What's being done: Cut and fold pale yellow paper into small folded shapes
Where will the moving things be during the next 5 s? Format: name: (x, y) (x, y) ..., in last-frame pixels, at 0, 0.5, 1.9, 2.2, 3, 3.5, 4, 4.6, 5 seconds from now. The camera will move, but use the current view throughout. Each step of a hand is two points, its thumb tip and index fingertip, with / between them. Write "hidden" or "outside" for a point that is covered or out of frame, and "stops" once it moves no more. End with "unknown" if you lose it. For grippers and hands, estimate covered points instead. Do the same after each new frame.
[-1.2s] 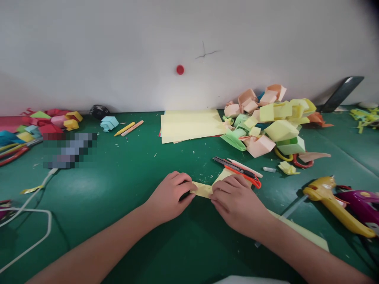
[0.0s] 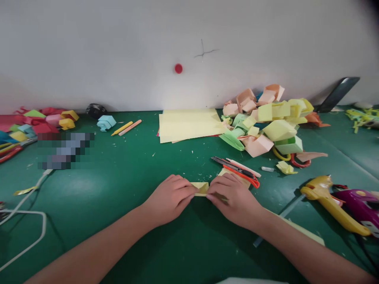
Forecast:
left hand: (192, 194)/(198, 194) (192, 192)/(197, 191) (193, 195)/(195, 195) (192, 200)/(196, 196) (192, 207)/(200, 204) (191, 202)/(201, 204) (190, 202)/(200, 203) (191, 200)/(200, 201) (190, 196)/(196, 197)
right hand: (210, 194)/(209, 196) (209, 191)/(210, 196) (208, 195)/(207, 195) (209, 196)/(206, 198) (212, 194)/(212, 195) (211, 196)/(208, 193) (212, 195)/(200, 181) (216, 196)/(200, 199) (215, 204)/(203, 202)

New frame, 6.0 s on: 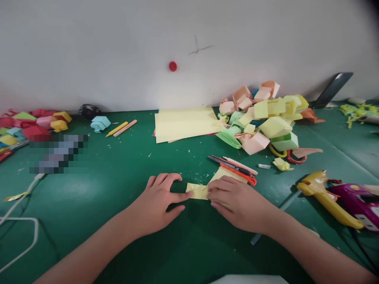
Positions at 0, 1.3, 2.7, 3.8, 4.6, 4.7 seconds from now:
left hand: (179, 204)/(191, 196) (190, 198)/(194, 193) (189, 193)/(189, 195) (185, 204)/(190, 199) (190, 195)/(191, 197) (189, 194)/(192, 193)
right hand: (215, 202)/(208, 202) (206, 200)/(199, 199) (209, 193)/(197, 192) (221, 201)/(204, 198) (209, 194)/(205, 194) (209, 195)/(202, 191)

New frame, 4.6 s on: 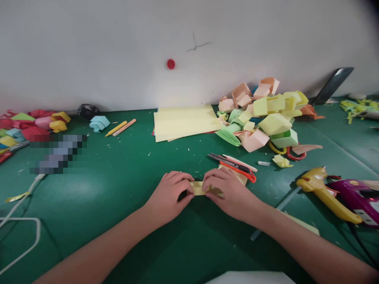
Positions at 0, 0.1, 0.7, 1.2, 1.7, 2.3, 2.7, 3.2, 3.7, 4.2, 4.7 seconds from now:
left hand: (190, 193)/(191, 195) (189, 192)/(192, 191) (187, 189)/(192, 189) (190, 195)/(193, 194) (183, 197)/(191, 195) (188, 194)/(192, 186) (187, 194)/(191, 193) (189, 197)/(190, 199) (185, 195)/(192, 198) (187, 195)/(192, 195) (187, 187)/(190, 191)
right hand: (209, 192)/(205, 192) (209, 192)/(202, 189) (204, 189)/(201, 193) (207, 190)/(200, 194) (213, 197)/(201, 196) (208, 197)/(199, 188) (207, 187)/(198, 188) (211, 189)/(202, 189) (208, 190)/(200, 192) (209, 192)/(195, 193) (204, 191)/(199, 192)

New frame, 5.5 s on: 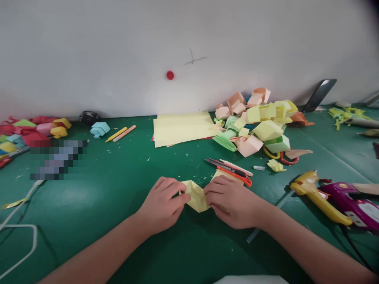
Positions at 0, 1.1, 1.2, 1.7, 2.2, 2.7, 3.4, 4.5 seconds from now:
small pale yellow folded paper: (196, 196) (193, 189) (193, 191) (193, 188) (194, 187) (195, 187) (195, 191) (201, 210)
left hand: (182, 196)/(187, 200) (192, 202)/(190, 201) (193, 204)/(189, 202) (189, 195)/(188, 195) (185, 187)/(184, 191) (186, 196)/(193, 196) (173, 191)/(178, 195) (191, 207)/(194, 210)
right hand: (214, 205)/(211, 207) (198, 217)/(196, 208) (196, 213)/(195, 205) (200, 201)/(200, 198) (205, 187)/(204, 190) (204, 185)/(204, 188) (214, 196)/(211, 193) (211, 199)/(199, 205)

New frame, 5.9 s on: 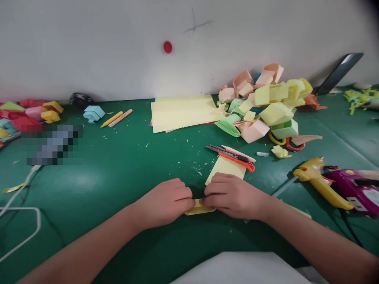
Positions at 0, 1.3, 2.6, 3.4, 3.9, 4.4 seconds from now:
small pale yellow folded paper: (200, 207) (199, 207) (197, 205) (195, 193) (197, 189) (208, 177)
left hand: (192, 201)/(188, 208) (188, 202)/(188, 207) (183, 202)/(176, 203) (183, 183)/(182, 186) (190, 172)/(187, 180) (200, 162)/(187, 172)
right hand: (210, 200)/(203, 205) (212, 204)/(203, 208) (210, 204)/(214, 203) (200, 188)/(197, 189) (204, 182)/(201, 185) (212, 169)/(211, 171)

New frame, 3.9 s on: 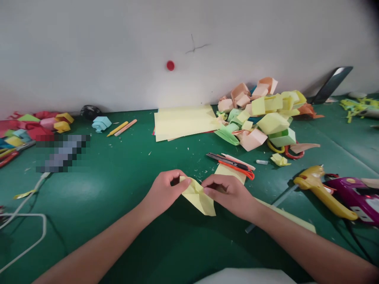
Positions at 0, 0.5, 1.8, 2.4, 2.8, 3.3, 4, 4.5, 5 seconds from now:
small pale yellow folded paper: (198, 196) (209, 184) (212, 188) (213, 191) (212, 193) (212, 194) (219, 186) (217, 190) (213, 193)
left hand: (191, 179)/(188, 188) (201, 170)/(189, 180) (201, 174)/(192, 183) (203, 181)/(203, 185) (200, 182)/(203, 183) (201, 182)/(202, 185) (206, 183)/(204, 186) (204, 183)/(201, 187) (201, 181)/(199, 184)
right hand: (205, 189)/(202, 193) (213, 177)/(212, 179) (211, 178)/(208, 179) (212, 179)/(212, 182) (209, 181)/(210, 184) (209, 182)/(208, 181) (219, 173)/(222, 178) (215, 177)/(212, 179) (213, 182)/(209, 185)

